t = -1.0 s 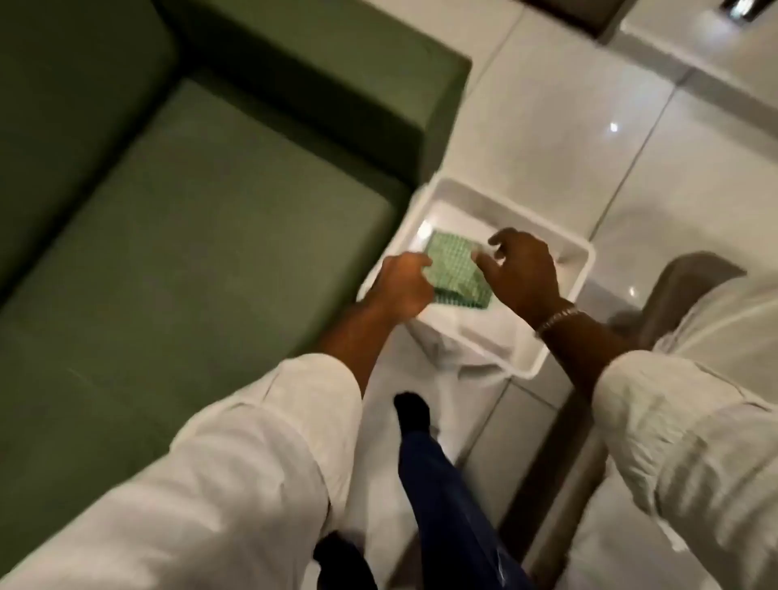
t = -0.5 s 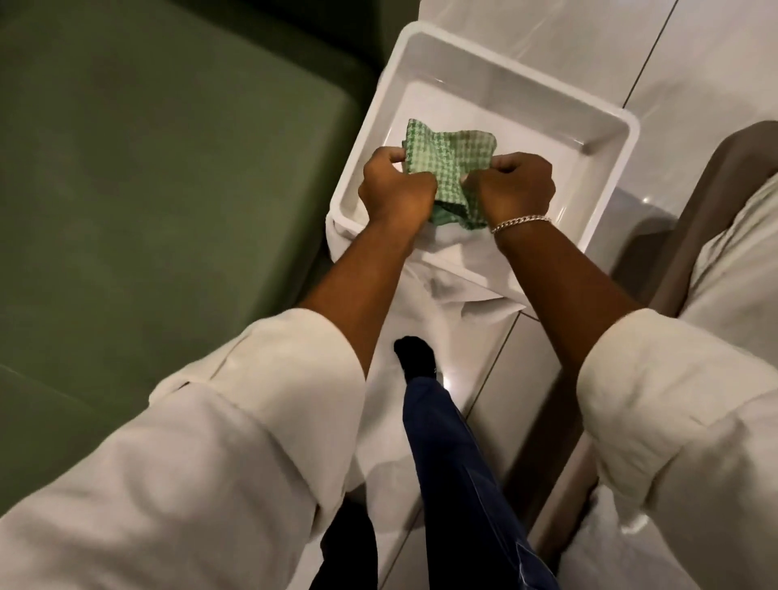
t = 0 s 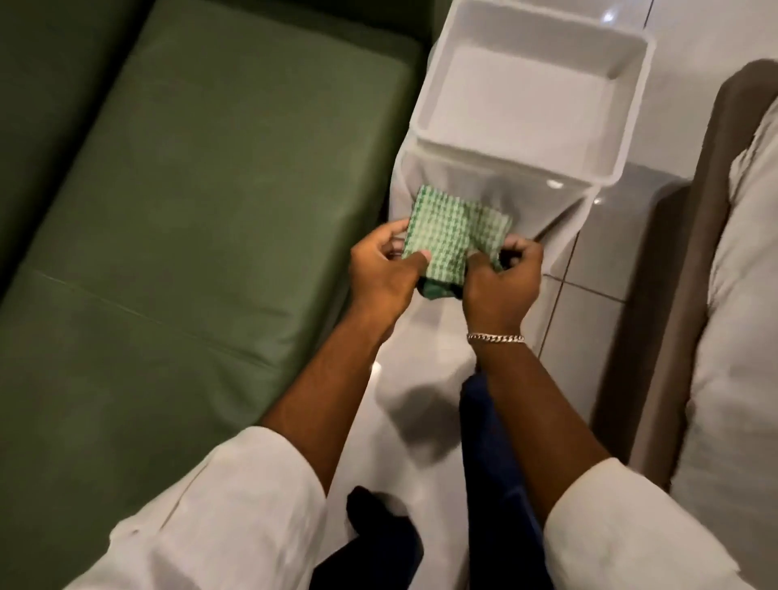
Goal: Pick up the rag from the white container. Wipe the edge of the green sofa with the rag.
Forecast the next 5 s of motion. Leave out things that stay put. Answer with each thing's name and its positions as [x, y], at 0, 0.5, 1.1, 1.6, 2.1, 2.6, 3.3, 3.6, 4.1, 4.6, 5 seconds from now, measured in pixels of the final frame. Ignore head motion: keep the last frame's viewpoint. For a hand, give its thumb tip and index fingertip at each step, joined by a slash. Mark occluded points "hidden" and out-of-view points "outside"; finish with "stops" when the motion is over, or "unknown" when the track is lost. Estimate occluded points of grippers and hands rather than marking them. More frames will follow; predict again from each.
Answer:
green checkered rag: [452, 240] [368, 394] [336, 352] [343, 337] [344, 325] [354, 301] [350, 313] [358, 305] [354, 301] [313, 428] [317, 416]
left hand: [425, 259]/[417, 229] [357, 398]/[366, 381] [338, 369]/[351, 336] [339, 367]/[343, 321] [338, 365]/[340, 323] [347, 366]/[339, 319] [341, 347]/[342, 305] [339, 345]/[344, 304] [320, 383]/[327, 343] [318, 421]/[327, 383] [302, 458]/[312, 418]
right hand: [477, 254]/[500, 242] [365, 402]/[378, 389] [350, 351]/[348, 338] [343, 343]/[354, 320] [346, 333]/[358, 312] [355, 308]/[369, 294] [347, 322]/[367, 302] [362, 312]/[372, 294] [358, 310]/[367, 288] [319, 439]/[325, 401] [318, 429]/[328, 394]

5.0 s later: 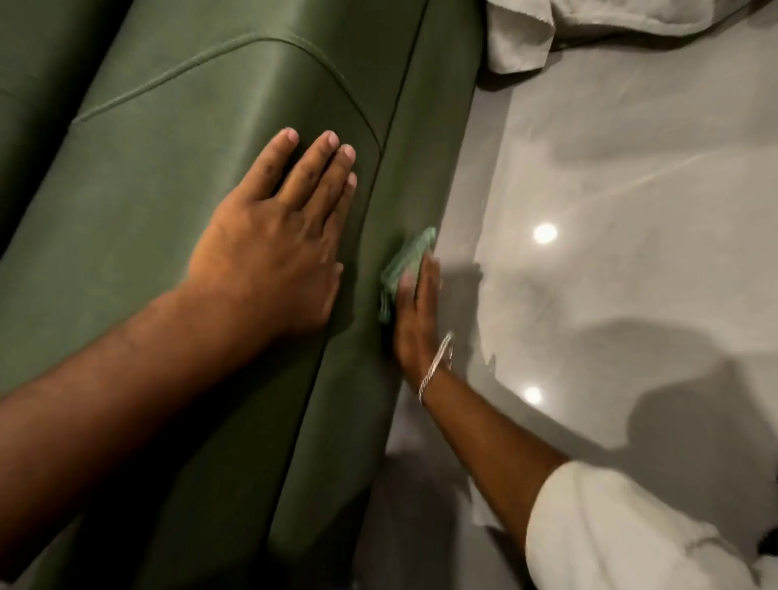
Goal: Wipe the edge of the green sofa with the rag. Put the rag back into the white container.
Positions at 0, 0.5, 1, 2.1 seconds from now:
green checkered rag: [406, 273] [396, 235] [395, 194] hidden
left hand: [353, 255]/[357, 155] [346, 264]/[345, 166] [356, 197]/[346, 101] unknown
right hand: [406, 275]/[426, 251] [398, 238]/[423, 213] [386, 194]/[411, 176] unknown

